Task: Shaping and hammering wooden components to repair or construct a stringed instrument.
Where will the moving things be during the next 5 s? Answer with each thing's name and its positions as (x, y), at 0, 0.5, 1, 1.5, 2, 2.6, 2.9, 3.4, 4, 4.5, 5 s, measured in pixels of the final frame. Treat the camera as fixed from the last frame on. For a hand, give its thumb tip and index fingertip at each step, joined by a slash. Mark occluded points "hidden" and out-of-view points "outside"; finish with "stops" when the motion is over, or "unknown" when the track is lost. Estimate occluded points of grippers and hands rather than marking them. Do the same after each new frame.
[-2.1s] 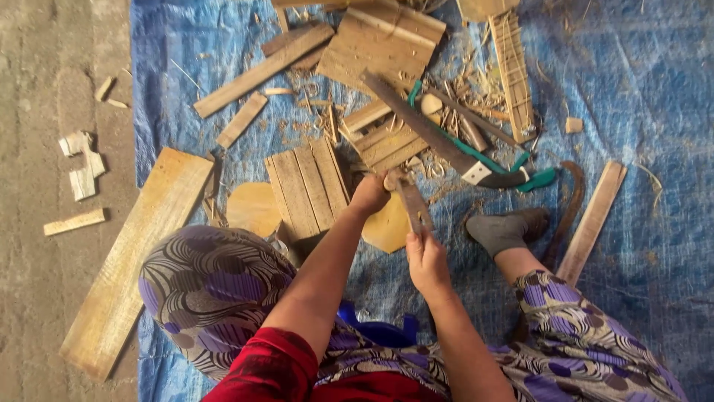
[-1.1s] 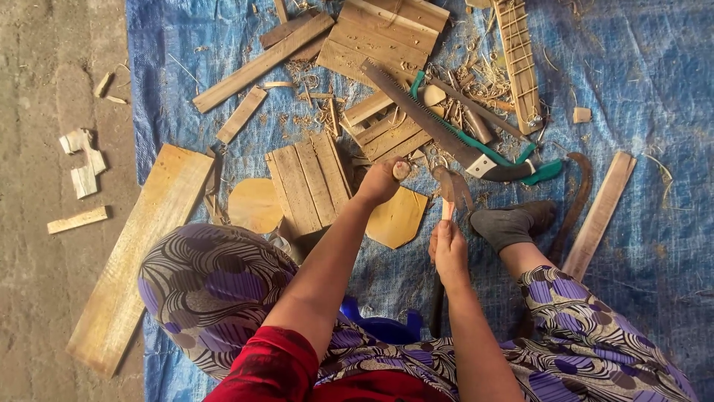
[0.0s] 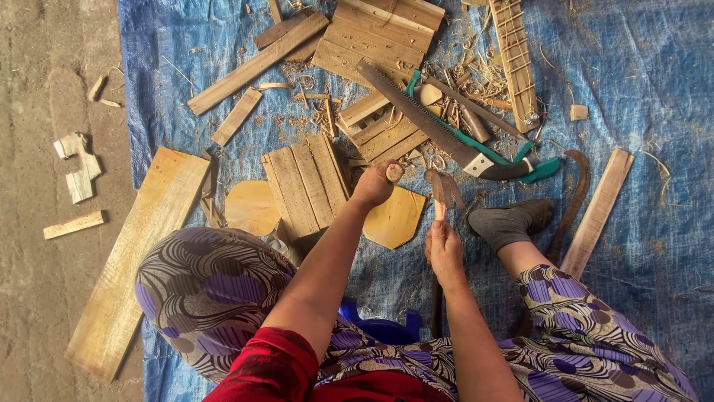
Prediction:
claw hammer: (441, 212) (440, 212) (438, 211) (416, 215) (461, 235) (428, 225) (442, 216) (446, 251) (442, 256) stops
wooden-handled chisel: (392, 175) (391, 175) (391, 175) (393, 180) (397, 181) (396, 182) (390, 178) (357, 150) (320, 173) stops
yellowish wooden plate with angular cut corners: (393, 218) (393, 218) (393, 218) (393, 218) (393, 218) (393, 218) (393, 218) (393, 218) (383, 213) (384, 210) (401, 195)
left hand: (389, 179)/(400, 167) (387, 178)/(399, 168) (388, 177)/(398, 168) (389, 183)/(402, 171) (390, 180)/(402, 168) (388, 181)/(398, 171) (386, 176)/(394, 169) (369, 158)/(365, 146) (321, 167)/(308, 166) (330, 176)/(321, 176) (371, 157)/(368, 158)
right hand: (439, 220)/(428, 237) (438, 221)/(426, 238) (437, 222)/(426, 241) (414, 226)/(409, 231) (429, 239)/(425, 257) (427, 233)/(416, 212) (437, 222)/(430, 239) (444, 254)/(453, 259) (396, 230)/(408, 237) (394, 221)/(412, 227) (425, 205)/(424, 199)

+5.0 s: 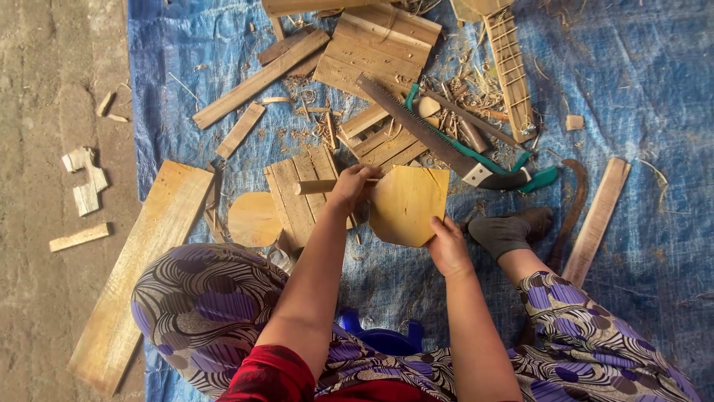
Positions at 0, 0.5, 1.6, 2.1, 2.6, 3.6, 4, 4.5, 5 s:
claw hammer: (449, 267) (449, 267) (449, 267) (449, 267) (449, 267) (446, 260) (448, 259) (464, 239) (448, 243)
wooden-handled chisel: (326, 185) (326, 185) (326, 185) (326, 185) (328, 186) (367, 183) (377, 181) (371, 179) (378, 181)
yellowish wooden plate with angular cut corners: (408, 205) (445, 256) (495, 278) (434, 232) (410, 235) stops
left hand: (377, 168)/(374, 168) (415, 172)/(409, 170) (429, 174)/(414, 187) (375, 184)/(366, 202) (322, 176)/(306, 181) (377, 181)/(368, 176) (386, 186)/(377, 177) (382, 183)/(372, 174) (387, 188)/(380, 178)
right hand: (431, 215)/(430, 210) (461, 220)/(455, 214) (471, 218)/(462, 208) (444, 224)/(445, 221) (438, 237)/(451, 235) (443, 278)/(455, 272) (443, 276)/(454, 272) (457, 248)/(454, 255) (445, 251)/(444, 257)

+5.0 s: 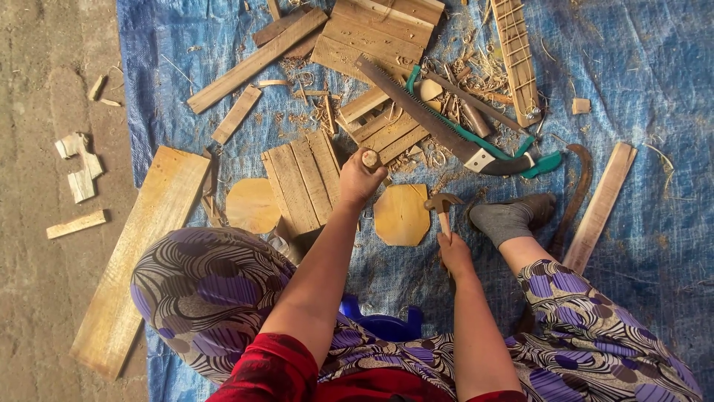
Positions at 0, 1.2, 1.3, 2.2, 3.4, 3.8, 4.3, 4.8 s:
claw hammer: (445, 226) (431, 235) hidden (495, 230) (464, 239) hidden (400, 263) hidden
wooden-handled chisel: (373, 163) (377, 172) (379, 173) (387, 170) (390, 178) (394, 179) (392, 181) (380, 167)
left hand: (383, 170)/(376, 160) (392, 182)/(383, 177) (393, 181)/(382, 178) (403, 177)/(387, 171) (401, 188)/(388, 178) (402, 191)/(388, 180) (401, 189)/(386, 179) (392, 176)/(377, 177)
right hand: (442, 234)/(442, 239) (440, 203)/(440, 217) (434, 212)/(436, 223) (466, 240)/(453, 239) (453, 241)/(443, 235) (421, 224)/(432, 233) (419, 225)/(431, 230) (453, 225)/(451, 230)

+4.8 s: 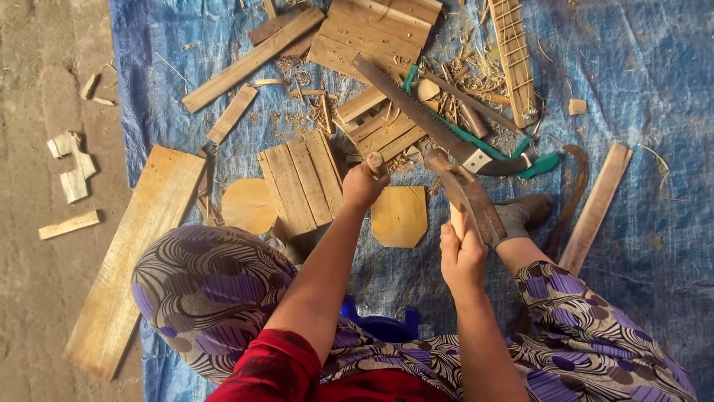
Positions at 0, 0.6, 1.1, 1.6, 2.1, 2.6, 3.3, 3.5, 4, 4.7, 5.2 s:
claw hammer: (460, 214) (455, 220) (421, 215) (418, 213) (433, 227) (446, 213) (425, 236) (425, 234) (423, 235) (460, 241) (473, 245)
wooden-handled chisel: (377, 166) (384, 174) (390, 181) (392, 181) (394, 181) (372, 158) (363, 161) (366, 163) (371, 170) (384, 178) (383, 178)
left hand: (388, 176)/(374, 177) (393, 185)/(380, 182) (398, 190)/(383, 182) (398, 193)/(385, 182) (399, 192)/(387, 180) (382, 174)/(371, 169) (378, 174)/(367, 168) (379, 178)/(368, 170) (380, 181)/(369, 172) (387, 189)/(378, 175) (386, 188)/(376, 175)
right hand: (448, 223)/(446, 228) (440, 227)/(437, 233) (411, 224)/(422, 233) (411, 228)/(420, 236) (422, 228)/(425, 233) (436, 218)/(440, 230) (424, 246)/(430, 247) (423, 245)/(430, 246) (421, 246)/(429, 245) (427, 229)/(422, 222) (429, 229)/(432, 232)

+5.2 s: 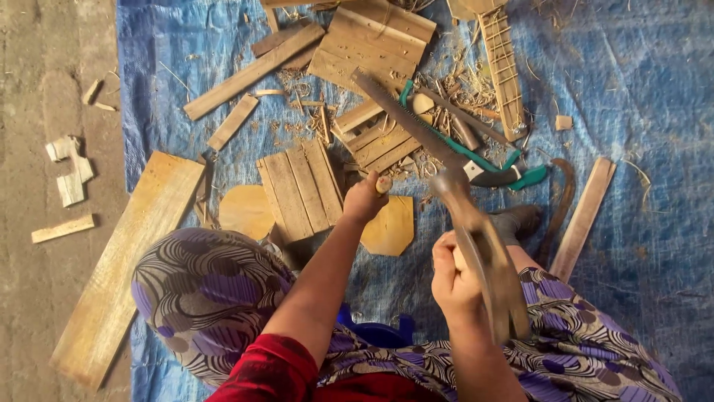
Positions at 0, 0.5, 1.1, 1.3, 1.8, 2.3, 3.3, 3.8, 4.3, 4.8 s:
claw hammer: (474, 251) (430, 227) (450, 221) (447, 220) (430, 226) (426, 213) (448, 225) (445, 225) (441, 224) (456, 250)
wooden-handled chisel: (383, 185) (372, 175) (366, 162) (368, 167) (368, 186) (376, 187) (364, 175) (372, 181) (374, 182) (380, 187)
left hand: (385, 195)/(376, 182) (378, 186)/(367, 178) (377, 178)/(363, 169) (377, 183)/(364, 172) (373, 197)/(364, 182) (382, 200)/(370, 182) (375, 189)/(367, 186) (379, 192)/(370, 189) (383, 194)/(372, 190) (390, 198)/(377, 189)
right hand: (432, 236)/(434, 238) (413, 234)/(420, 235) (435, 232)/(435, 242) (435, 231)/(433, 241) (415, 236)/(411, 227) (420, 230)/(422, 244) (442, 236)/(430, 250) (441, 236)/(429, 245) (435, 232)/(423, 241) (438, 253)/(429, 262)

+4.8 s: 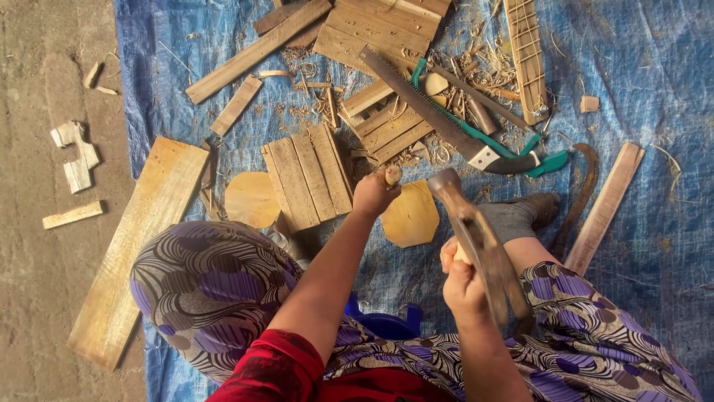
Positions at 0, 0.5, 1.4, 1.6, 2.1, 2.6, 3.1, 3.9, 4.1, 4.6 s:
claw hammer: (471, 248) (454, 227) (459, 210) (456, 206) (451, 212) (454, 204) (456, 232) (449, 239) stops
wooden-handled chisel: (392, 178) (394, 176) (380, 166) (382, 166) (391, 176) (380, 163) (333, 164) (332, 177) stops
yellowish wooden plate with angular cut corners: (409, 213) (409, 213) (409, 213) (409, 213) (409, 213) (409, 213) (409, 213) (403, 191) (396, 197) (400, 161)
left hand: (401, 188)/(388, 179) (402, 189)/(387, 176) (387, 183)/(379, 178) (390, 182)/(381, 177) (400, 189)/(387, 180) (389, 178)/(376, 169) (344, 164)/(337, 164) (359, 186)/(359, 194) (392, 216)/(376, 215) (401, 194)/(401, 192)
right hand: (451, 251)/(442, 259) (437, 233)/(436, 226) (454, 219)/(450, 233) (451, 217)/(446, 231) (439, 221)/(440, 234) (441, 217)/(446, 225) (453, 242)/(464, 245) (406, 220)/(422, 217) (402, 225)/(420, 216) (410, 193)/(413, 201)

